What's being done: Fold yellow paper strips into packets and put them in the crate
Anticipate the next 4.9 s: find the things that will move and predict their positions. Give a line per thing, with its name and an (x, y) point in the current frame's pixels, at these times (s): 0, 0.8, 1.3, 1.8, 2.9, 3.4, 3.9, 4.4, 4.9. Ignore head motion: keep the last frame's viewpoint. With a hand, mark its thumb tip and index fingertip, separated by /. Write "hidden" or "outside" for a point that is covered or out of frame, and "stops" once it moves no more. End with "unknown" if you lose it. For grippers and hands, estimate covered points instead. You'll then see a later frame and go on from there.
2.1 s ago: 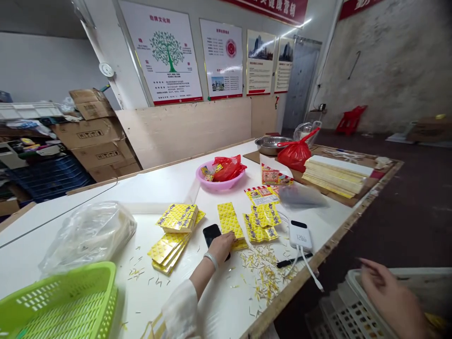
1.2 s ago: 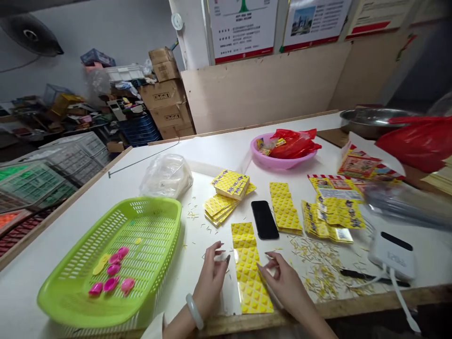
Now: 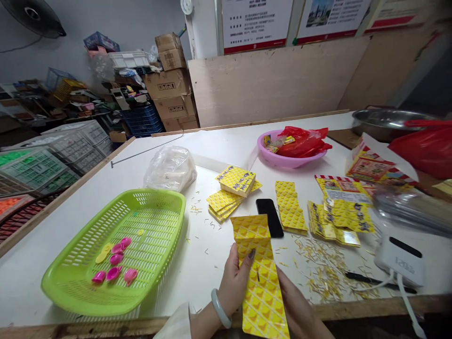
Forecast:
yellow patterned paper strip: (259, 278) (262, 283) (270, 285) (269, 286) (240, 231) (240, 231) (240, 231) (245, 257) (250, 254)
yellow card with blue lettering: (351, 216) (351, 216) (351, 216) (351, 216) (261, 255) (260, 268) (291, 270) (294, 264) (275, 231)
left hand: (251, 250)/(253, 243) (254, 250)/(257, 259) (259, 254)/(265, 247) (259, 254)/(264, 244) (239, 224)/(270, 231) (250, 227)/(252, 240) (277, 253)/(277, 275) (257, 242)/(250, 224) (245, 232)/(244, 235)
right hand: (270, 261)/(255, 263) (266, 259)/(268, 240) (280, 252)/(268, 246) (290, 249)/(286, 265) (273, 268)/(271, 268) (271, 274)/(266, 278) (286, 279)/(286, 271) (284, 248)/(290, 261) (257, 220)/(269, 230)

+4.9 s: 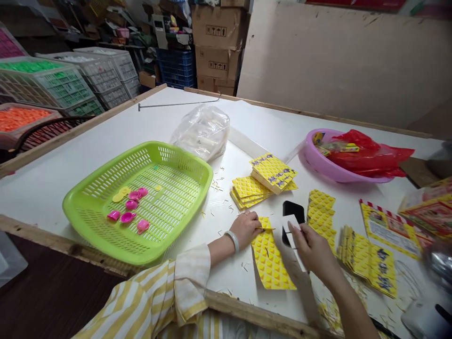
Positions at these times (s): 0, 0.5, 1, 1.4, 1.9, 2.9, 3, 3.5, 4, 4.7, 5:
yellow patterned paper strip: (270, 256) (264, 257) (261, 259) (260, 257) (258, 249) (259, 246) (257, 246) (257, 246) (259, 249) (267, 251) (270, 252)
yellow card with blue lettering: (295, 239) (268, 231) (264, 233) (264, 228) (262, 224) (270, 234) (269, 235) (267, 236) (268, 235) (271, 238) (270, 240)
left hand: (263, 228)/(260, 230) (264, 229)/(260, 230) (256, 228)/(254, 230) (273, 268)/(260, 242) (263, 240)/(260, 240) (265, 243)/(265, 240) (265, 243)/(264, 239) (261, 245)/(267, 231) (259, 243)/(265, 229) (258, 235)/(264, 230) (258, 231)/(262, 231)
right hand: (287, 225)/(296, 239) (268, 226)/(274, 231) (263, 226)/(269, 231) (264, 225)/(267, 229) (266, 227)/(267, 229) (272, 250)/(274, 242) (271, 252)/(278, 240) (270, 253)/(275, 240) (269, 251)/(269, 236) (267, 255)/(274, 234) (270, 234)/(266, 227)

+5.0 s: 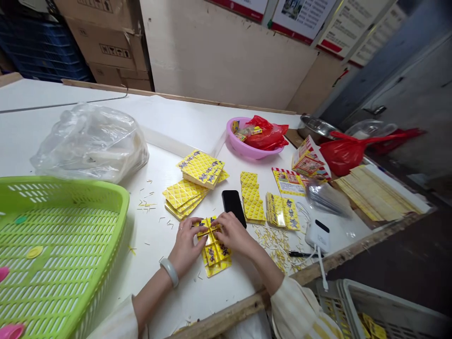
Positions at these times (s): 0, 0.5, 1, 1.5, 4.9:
left hand: (205, 234)/(209, 231) (205, 232)/(208, 231) (211, 248)/(214, 247) (208, 247)/(216, 246) (265, 298)/(274, 291)
right hand: (217, 231)/(212, 226) (214, 232)/(211, 228) (224, 247)/(218, 243) (219, 248)/(217, 249) (320, 232)/(319, 223)

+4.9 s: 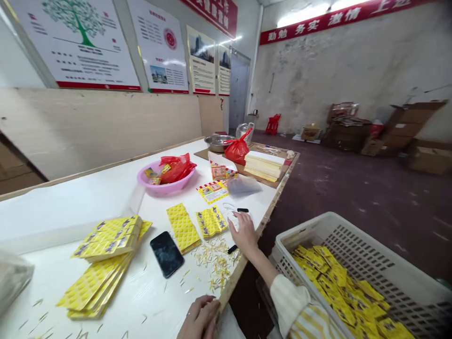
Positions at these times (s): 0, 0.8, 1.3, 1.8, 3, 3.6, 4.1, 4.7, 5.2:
yellow patterned paper strip: (182, 226) (179, 221) (161, 258) (156, 313) (157, 337) (161, 336) outside (153, 296) (161, 302)
left hand: (215, 319)/(220, 304) (199, 311)/(208, 299) (141, 322)/(138, 303) (110, 317)/(104, 308) (118, 303)/(129, 304) (118, 303)/(129, 288) (128, 302)/(139, 293) (126, 306)/(143, 296) (133, 311)/(139, 291)
right hand: (231, 221)/(232, 214) (173, 232)/(189, 216) (156, 274)/(169, 241) (155, 282)/(162, 265) (134, 309)/(147, 291) (138, 290)/(136, 302) (147, 287)/(153, 298) (144, 313)/(152, 307) (149, 313)/(164, 311)

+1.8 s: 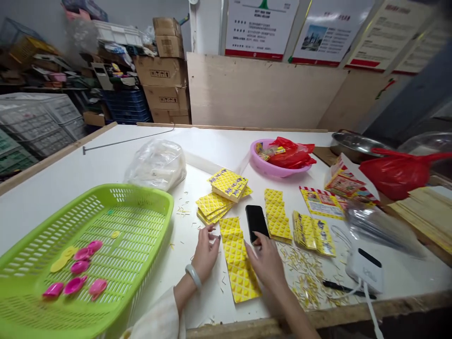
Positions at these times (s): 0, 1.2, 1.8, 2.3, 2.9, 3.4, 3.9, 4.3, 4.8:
yellow patterned paper strip: (239, 259) (238, 277) (244, 282) (241, 284) (247, 250) (248, 258) (251, 266) (245, 250) (242, 249)
left hand: (219, 235)/(216, 226) (228, 233)/(230, 238) (232, 234)/(235, 229) (238, 240)/(240, 238) (240, 242)/(243, 243) (241, 250)/(242, 238) (246, 253)/(249, 241) (237, 247)/(228, 228) unknown
right hand: (251, 241)/(256, 232) (235, 246)/(243, 241) (245, 238)/(238, 242) (253, 242)/(250, 253) (251, 261)/(250, 259) (247, 261)/(252, 268) (253, 261)/(243, 265) (305, 245)/(314, 249) (317, 237)/(321, 229)

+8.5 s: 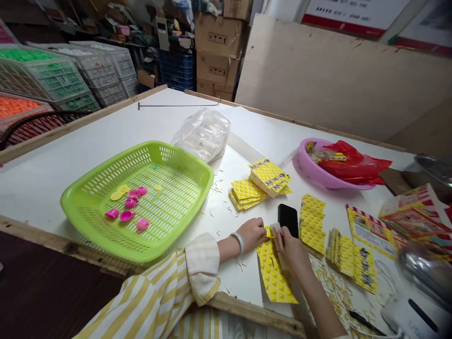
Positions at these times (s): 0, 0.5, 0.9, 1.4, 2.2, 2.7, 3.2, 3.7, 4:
yellow patterned paper strip: (273, 266) (275, 270) (274, 271) (270, 269) (269, 263) (268, 254) (266, 255) (263, 250) (262, 259)
yellow card with blue lettering: (278, 240) (272, 236) (270, 237) (274, 246) (272, 243) (269, 235) (270, 236) (269, 241) (271, 252)
left hand: (268, 239)/(264, 238) (267, 238)/(264, 237) (266, 239)/(265, 237) (266, 238)/(267, 237) (273, 262)/(264, 250) (268, 248)/(266, 247) (264, 246)/(266, 247) (264, 243)/(274, 231) (260, 249)/(271, 238)
right hand: (276, 231)/(278, 238) (270, 232)/(273, 238) (270, 232)/(273, 238) (269, 238)/(278, 230) (276, 243)/(276, 250) (280, 249)/(273, 246) (272, 252)/(265, 246) (273, 261)/(263, 241) (272, 255)/(275, 246)

